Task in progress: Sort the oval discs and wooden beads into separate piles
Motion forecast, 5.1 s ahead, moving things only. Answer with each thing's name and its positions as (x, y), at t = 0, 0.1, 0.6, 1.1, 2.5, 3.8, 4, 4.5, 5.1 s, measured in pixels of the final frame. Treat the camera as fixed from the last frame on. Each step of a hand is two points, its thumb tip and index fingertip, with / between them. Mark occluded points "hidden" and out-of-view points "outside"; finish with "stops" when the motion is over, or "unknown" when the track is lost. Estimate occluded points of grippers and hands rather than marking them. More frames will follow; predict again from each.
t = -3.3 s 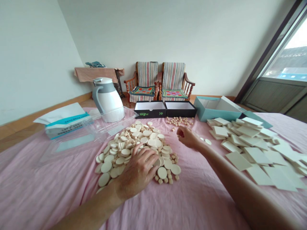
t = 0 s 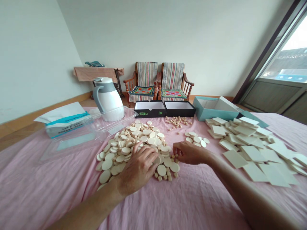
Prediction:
oval wooden disc: hidden hidden hidden hidden hidden (179, 144) (193, 137) hidden hidden
small wooden bead: hidden hidden hidden hidden hidden hidden (175, 149) (173, 146) (174, 122)
right hand: (181, 156)/(176, 156) (182, 147)/(178, 147) (180, 152)/(179, 153) (179, 148)/(176, 148) (178, 158)/(175, 156) (181, 147)/(177, 143) (195, 139)/(194, 138) (172, 146)/(170, 147) (178, 124)/(175, 123)

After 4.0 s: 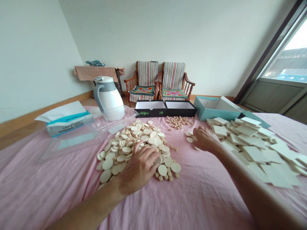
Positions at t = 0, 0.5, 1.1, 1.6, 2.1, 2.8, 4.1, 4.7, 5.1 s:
small wooden bead: (176, 149) (174, 146) (175, 122) hidden hidden hidden hidden hidden hidden
oval wooden disc: hidden hidden (165, 149) (165, 149) (175, 140) hidden hidden hidden hidden
oval wooden disc: hidden hidden hidden hidden hidden (166, 151) (188, 138) hidden hidden
oval wooden disc: (168, 162) (168, 162) (168, 162) (168, 162) (168, 162) (168, 162) (168, 162) (169, 162) (170, 156)
right hand: (196, 139)/(195, 138) (173, 146)/(171, 147) (178, 124)/(175, 123) (173, 132)/(171, 135) (175, 142)/(174, 139) (166, 153)/(165, 149) (188, 141)/(185, 138) (175, 168)/(169, 160) (176, 159)/(171, 157)

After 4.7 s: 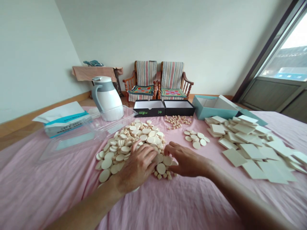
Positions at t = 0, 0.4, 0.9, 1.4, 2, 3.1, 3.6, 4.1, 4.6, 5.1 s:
oval wooden disc: (167, 160) (168, 155) (173, 152) hidden hidden hidden hidden hidden hidden hidden
small wooden bead: hidden hidden hidden hidden hidden (181, 136) (180, 134) (182, 127) hidden hidden
right hand: (173, 166)/(167, 159) (174, 158)/(169, 155) (176, 154)/(172, 150) (181, 145)/(177, 142) (184, 130)/(182, 125) (186, 133)/(181, 132) (184, 135)/(180, 138) (185, 130)/(182, 132) (178, 133)/(175, 133) (173, 145)/(170, 148)

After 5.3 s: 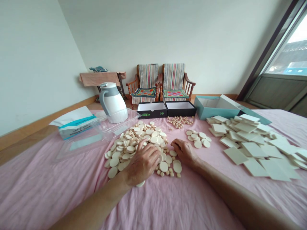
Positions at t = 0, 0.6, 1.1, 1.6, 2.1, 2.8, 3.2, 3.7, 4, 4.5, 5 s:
oval wooden disc: (173, 153) (173, 153) (173, 153) (173, 153) (173, 153) (173, 153) (174, 153) (185, 140) (195, 137) hidden hidden
left hand: (159, 158)/(163, 157) (159, 160)/(163, 158) (159, 161)/(162, 159) (159, 161)/(162, 159) (159, 161)/(163, 156) (159, 165)/(166, 161) (162, 166)/(166, 164) (161, 166)/(167, 163) (162, 166)/(168, 164) (163, 166)/(168, 165) (158, 158)/(163, 156)
right hand: (174, 144)/(172, 148) (173, 145)/(172, 148) (173, 146)/(172, 149) (173, 146)/(172, 148) (174, 145)/(172, 148) (175, 148)/(172, 148) (176, 157)/(171, 154) (186, 140)/(185, 144) (193, 136)/(191, 135) (184, 169)/(174, 164) (188, 146)/(184, 144)

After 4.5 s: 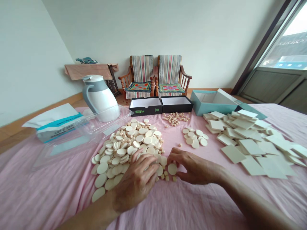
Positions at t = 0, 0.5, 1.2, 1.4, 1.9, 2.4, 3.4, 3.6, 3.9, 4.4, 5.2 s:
oval wooden disc: (172, 165) (172, 165) (196, 134) (190, 131) hidden hidden hidden hidden hidden hidden hidden
oval wooden disc: hidden hidden hidden hidden hidden hidden (157, 133) (166, 131) (197, 130) hidden hidden
small wooden bead: hidden hidden hidden hidden hidden hidden hidden hidden hidden (149, 133) (177, 118)
left hand: (157, 172)/(163, 170) (152, 164)/(157, 161) (151, 144)/(155, 139) (148, 140)/(152, 135) (148, 144)/(151, 138) (148, 143)/(150, 138) (145, 142)/(145, 138) (145, 141)/(145, 135) (148, 137)/(151, 128) (150, 138)/(151, 134) (177, 123)/(178, 119)
right hand: (180, 173)/(170, 169) (185, 147)/(181, 144) (195, 136)/(193, 133) (189, 132)/(184, 129) (172, 128)/(167, 130) (182, 144)/(178, 147) (158, 136)/(154, 133) (168, 134)/(164, 131) (197, 132)/(194, 127) (181, 146)/(179, 150) (179, 149)/(178, 152)

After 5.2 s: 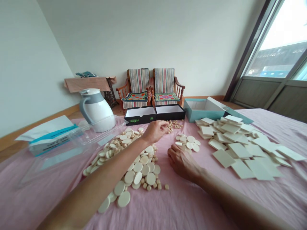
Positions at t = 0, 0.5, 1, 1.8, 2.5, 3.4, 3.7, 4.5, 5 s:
oval wooden disc: hidden hidden hidden (149, 150) (167, 154) (167, 142) (167, 142) (170, 145) (177, 142)
small wooden bead: (166, 187) (166, 187) (166, 187) (166, 187) (166, 187) (169, 165) (170, 127) hidden hidden
left hand: (168, 131)/(170, 127) (154, 143)/(154, 143) (150, 134)/(152, 132) (136, 150)/(138, 146) stops
right hand: (172, 156)/(171, 160) (172, 156)/(173, 160) (169, 161)/(173, 167) (151, 152)/(148, 148) (168, 155)/(165, 153) (171, 166)/(168, 168) (172, 129)/(170, 129) (171, 147)/(169, 147) (175, 143)/(177, 139)

